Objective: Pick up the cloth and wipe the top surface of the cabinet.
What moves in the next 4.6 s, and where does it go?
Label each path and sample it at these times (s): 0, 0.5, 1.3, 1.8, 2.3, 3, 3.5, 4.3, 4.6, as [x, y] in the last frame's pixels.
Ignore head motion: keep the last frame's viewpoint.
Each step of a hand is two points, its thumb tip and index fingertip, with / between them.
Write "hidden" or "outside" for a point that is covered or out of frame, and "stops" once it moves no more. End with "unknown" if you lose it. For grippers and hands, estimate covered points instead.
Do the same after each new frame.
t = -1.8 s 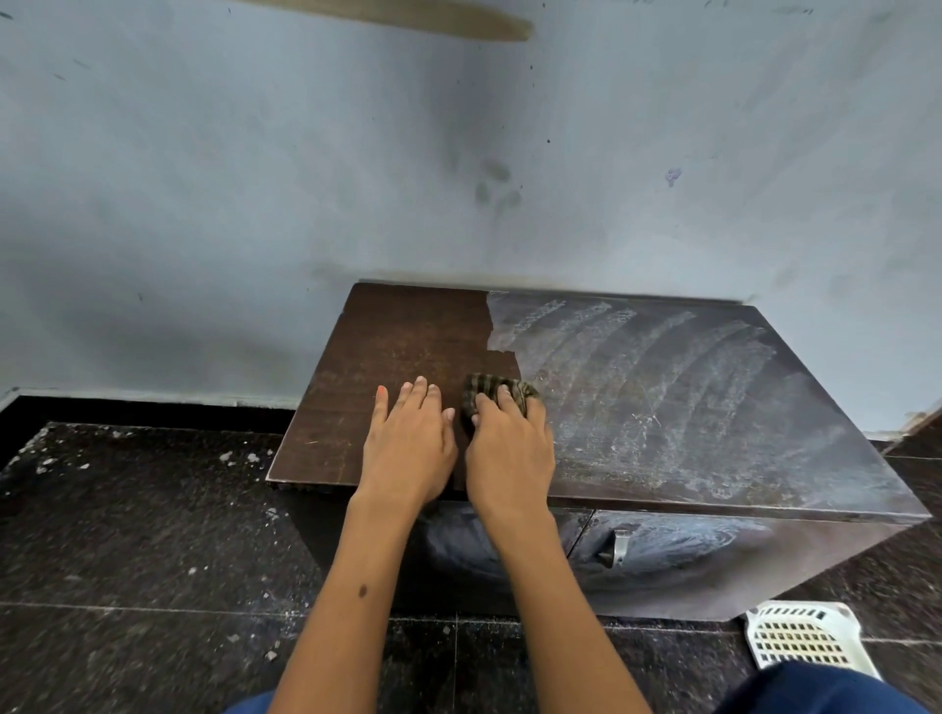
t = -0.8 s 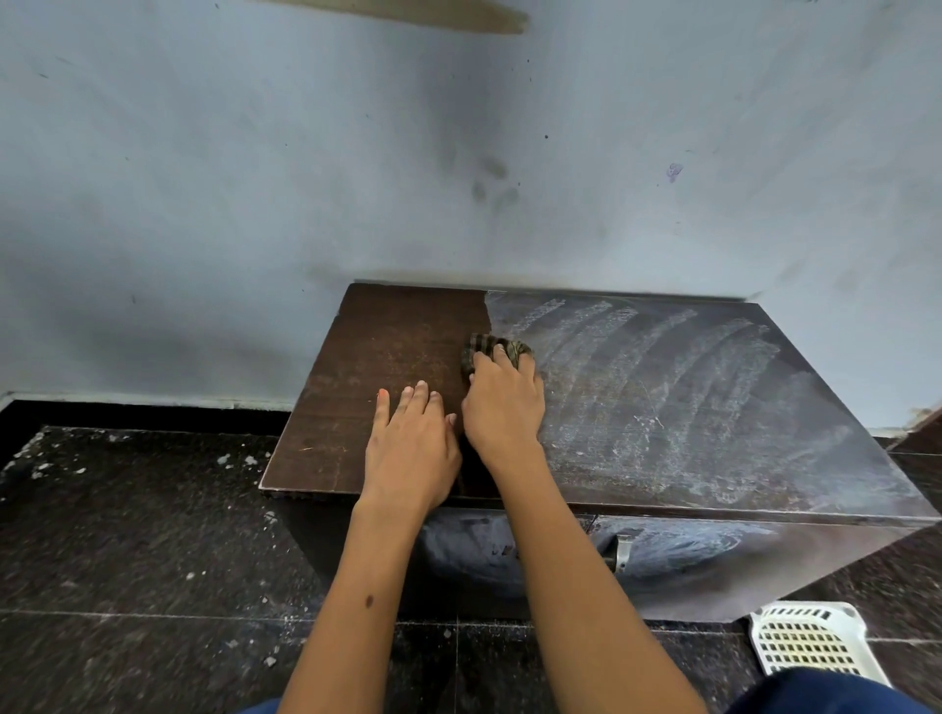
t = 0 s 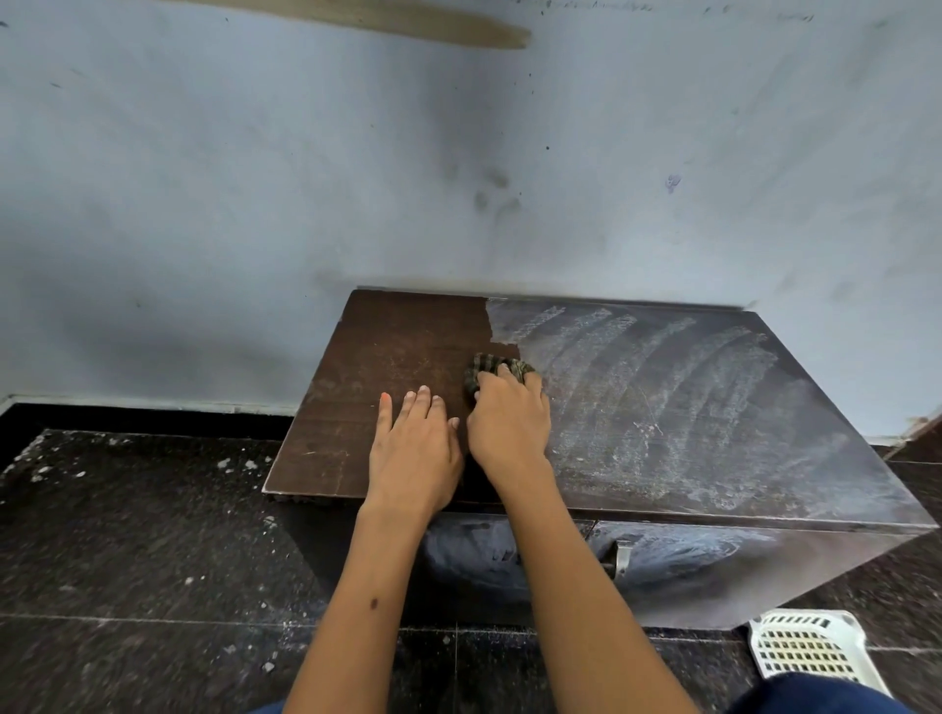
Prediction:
dark green striped cloth: [499, 374] [501, 370] [498, 332] [498, 333] [497, 330] [494, 306] stops
left hand: [451, 411]/[438, 384] [453, 407]/[440, 379] [458, 408]/[445, 380] [462, 406]/[448, 379] [462, 407]/[448, 378] [463, 404]/[451, 375] [463, 406]/[450, 375] [465, 383]/[449, 359] [465, 377]/[449, 356]
right hand: [480, 393]/[482, 379] [483, 393]/[484, 375] [480, 355]/[484, 343] [484, 355]/[485, 344] [481, 351]/[484, 340] [483, 327]/[483, 318] stops

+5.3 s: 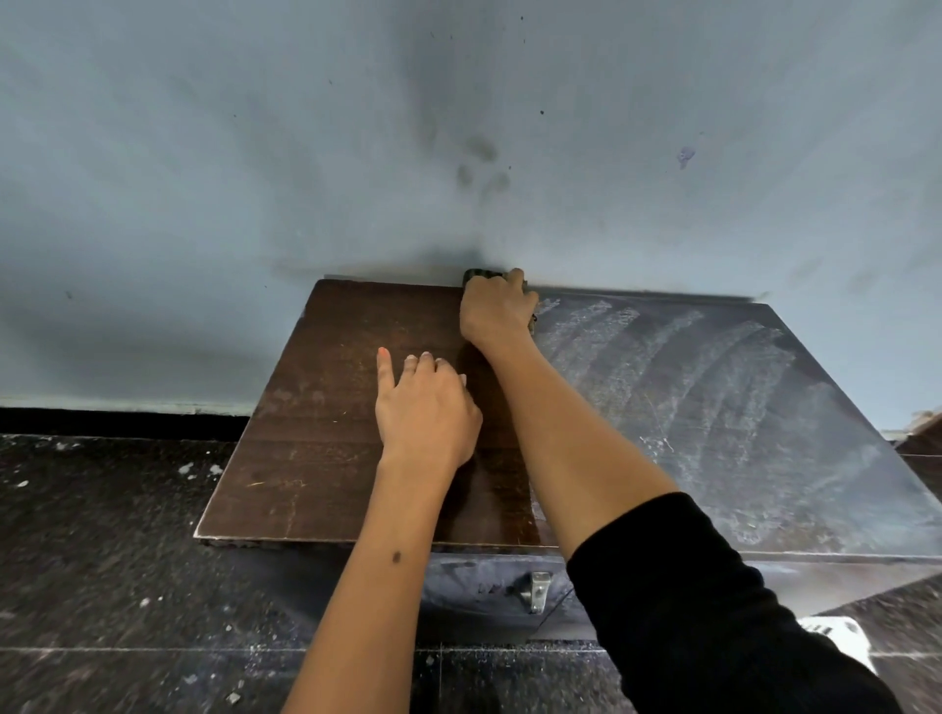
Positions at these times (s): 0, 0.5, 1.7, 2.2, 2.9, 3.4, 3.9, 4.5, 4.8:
dark green striped cloth: [492, 283] [491, 285] [516, 283] [531, 301] [533, 336] [536, 343] [539, 348] [542, 364] [550, 412]
left hand: [462, 373]/[441, 358] [475, 378]/[456, 357] [476, 377]/[455, 353] [477, 381]/[453, 351] [478, 395]/[456, 365] [482, 404]/[459, 372] [485, 408]/[462, 376] [487, 416]/[462, 378] [486, 419]/[461, 379]
right hand: [478, 307]/[480, 298] [485, 308]/[487, 295] [499, 314]/[502, 297] [522, 317]/[527, 303] [522, 347]/[517, 348] [524, 357]/[525, 349] [528, 365]/[525, 357] [530, 382]/[522, 384] [539, 428]/[527, 422]

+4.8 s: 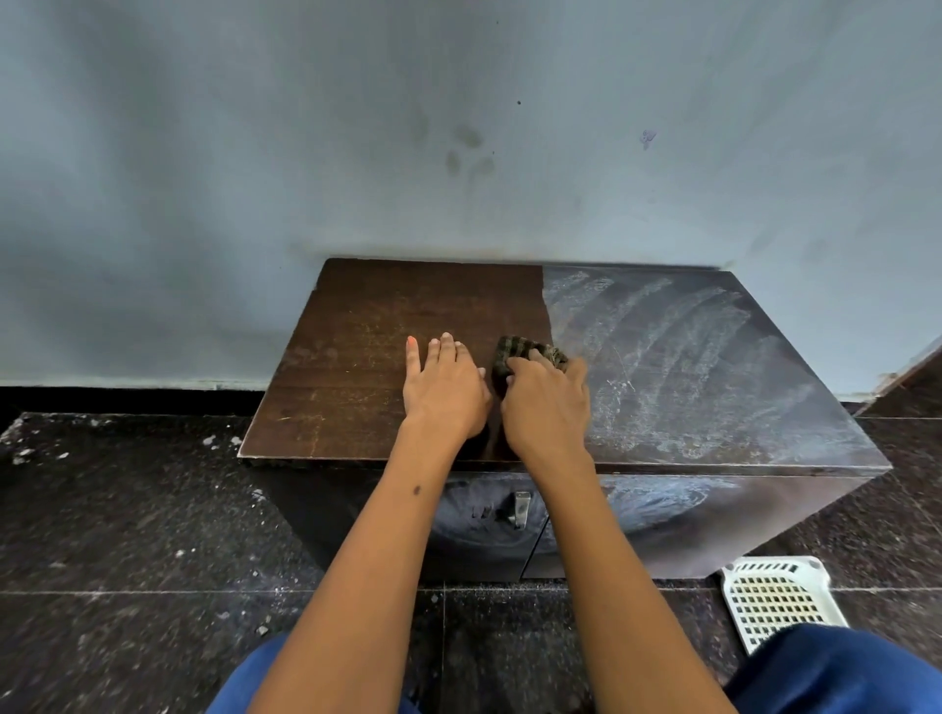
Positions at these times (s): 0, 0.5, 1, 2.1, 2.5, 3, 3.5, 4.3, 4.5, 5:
dark green striped cloth: [528, 358] [529, 375] [530, 384] [529, 376] [548, 415] [551, 414] [590, 422] [582, 385] [581, 372] [573, 353]
left hand: [476, 367]/[454, 337] [478, 373]/[454, 345] [474, 396]/[455, 361] [483, 380]/[465, 359] [493, 385]/[474, 363] [496, 383]/[479, 363] [510, 386]/[490, 359] [525, 380]/[505, 351] stops
right hand: [519, 371]/[510, 368] [522, 395]/[510, 380] [522, 400]/[511, 385] [514, 385]/[506, 394] [552, 441]/[537, 408] [553, 439]/[533, 411] [592, 443]/[569, 406] [560, 392]/[558, 386] [561, 382]/[557, 380] [556, 362]/[553, 363]

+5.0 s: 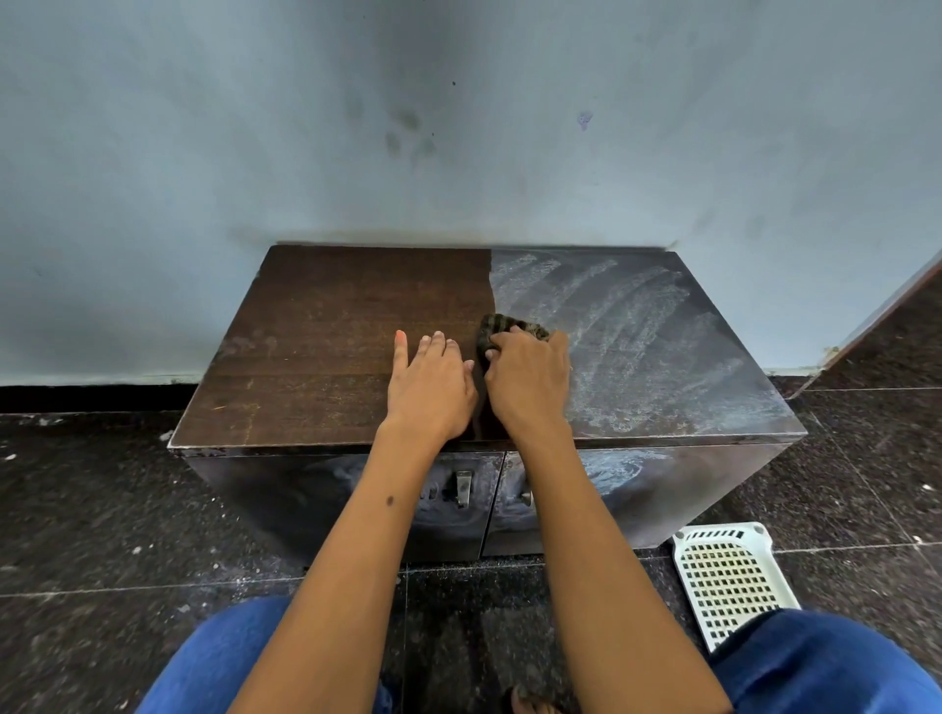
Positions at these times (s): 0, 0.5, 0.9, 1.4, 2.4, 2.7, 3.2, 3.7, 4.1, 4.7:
dark green striped cloth: [511, 334] [511, 326] [516, 350] [514, 344] [511, 311] [508, 303] [509, 307] [511, 315] [511, 316] [514, 309]
left hand: [465, 360]/[448, 338] [455, 346]/[436, 321] [454, 345]/[434, 317] [464, 342]/[444, 315] [466, 343]/[450, 315] [468, 341]/[450, 312] stops
right hand: [494, 342]/[493, 344] [493, 336]/[492, 339] [503, 359]/[499, 350] [503, 355]/[498, 348] [495, 319]/[492, 324] [495, 307]/[492, 310] [495, 312]/[491, 316] [498, 320]/[492, 322] [501, 324]/[496, 326] [491, 332]/[498, 307]

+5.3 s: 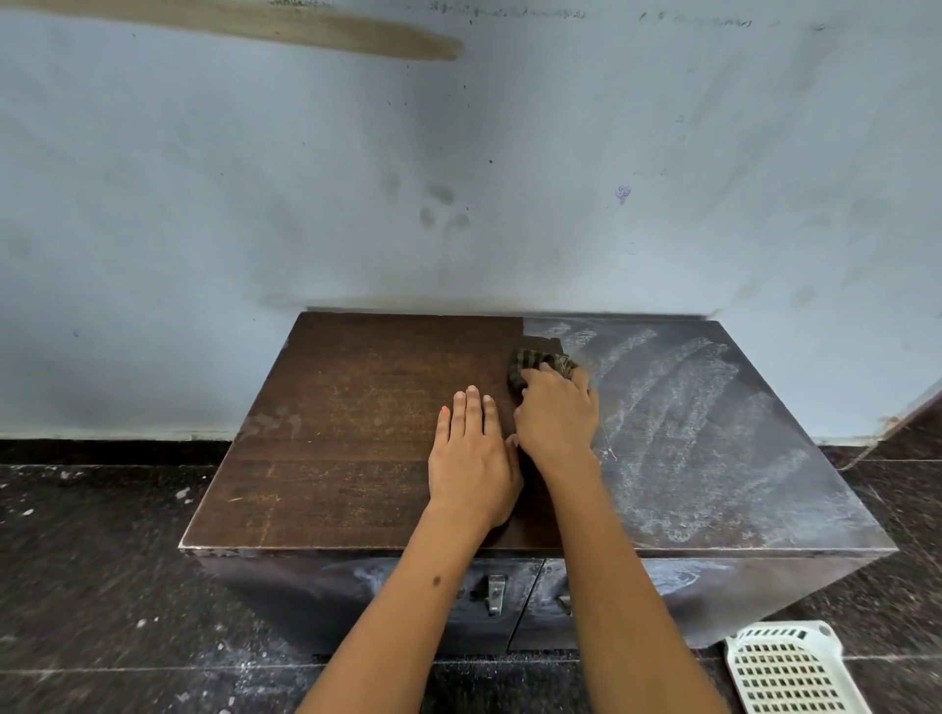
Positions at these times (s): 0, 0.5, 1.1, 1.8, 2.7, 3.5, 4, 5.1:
dark green striped cloth: [540, 369] [543, 376] [539, 373] [544, 356] [536, 329] [527, 317] [533, 316] [565, 322]
right hand: [530, 389]/[525, 372] [534, 394]/[525, 375] [533, 392]/[524, 372] [532, 376]/[526, 358] [523, 349]/[528, 341] [513, 341]/[516, 329] [527, 336]/[521, 319] [559, 341]/[553, 335]

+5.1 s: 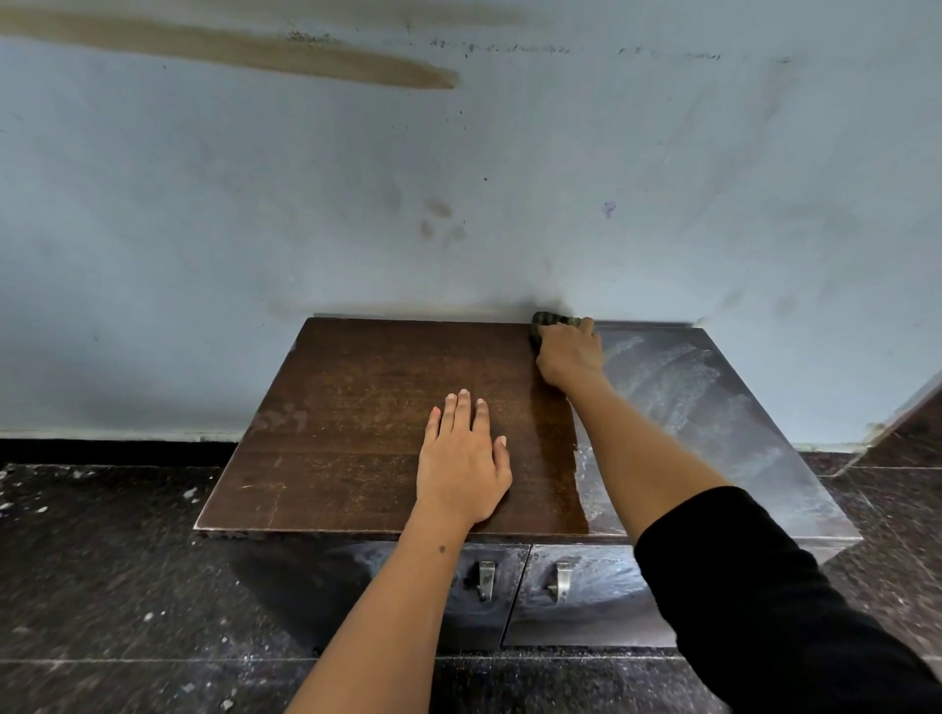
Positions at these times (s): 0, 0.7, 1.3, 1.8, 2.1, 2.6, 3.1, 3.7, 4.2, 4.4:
dark green striped cloth: [556, 328] [587, 347] [567, 366] [565, 384] [580, 390] [577, 406] [570, 428] [600, 455] [620, 474] [600, 488]
left hand: [501, 433]/[480, 393] [515, 427]/[502, 390] [513, 428]/[502, 390] [512, 427]/[501, 390] [512, 429]/[501, 391] [512, 427]/[501, 390] [512, 428]/[501, 390] [511, 429]/[501, 391] [514, 428]/[499, 396] [520, 423]/[500, 394]
right hand: [550, 347]/[545, 341] [581, 368]/[575, 361] [555, 380]/[552, 374] [549, 400]/[545, 388] [560, 409]/[561, 401] [554, 421]/[553, 413] [559, 448]/[549, 422] [590, 481]/[586, 444] [610, 509]/[603, 463] [590, 514]/[577, 468]

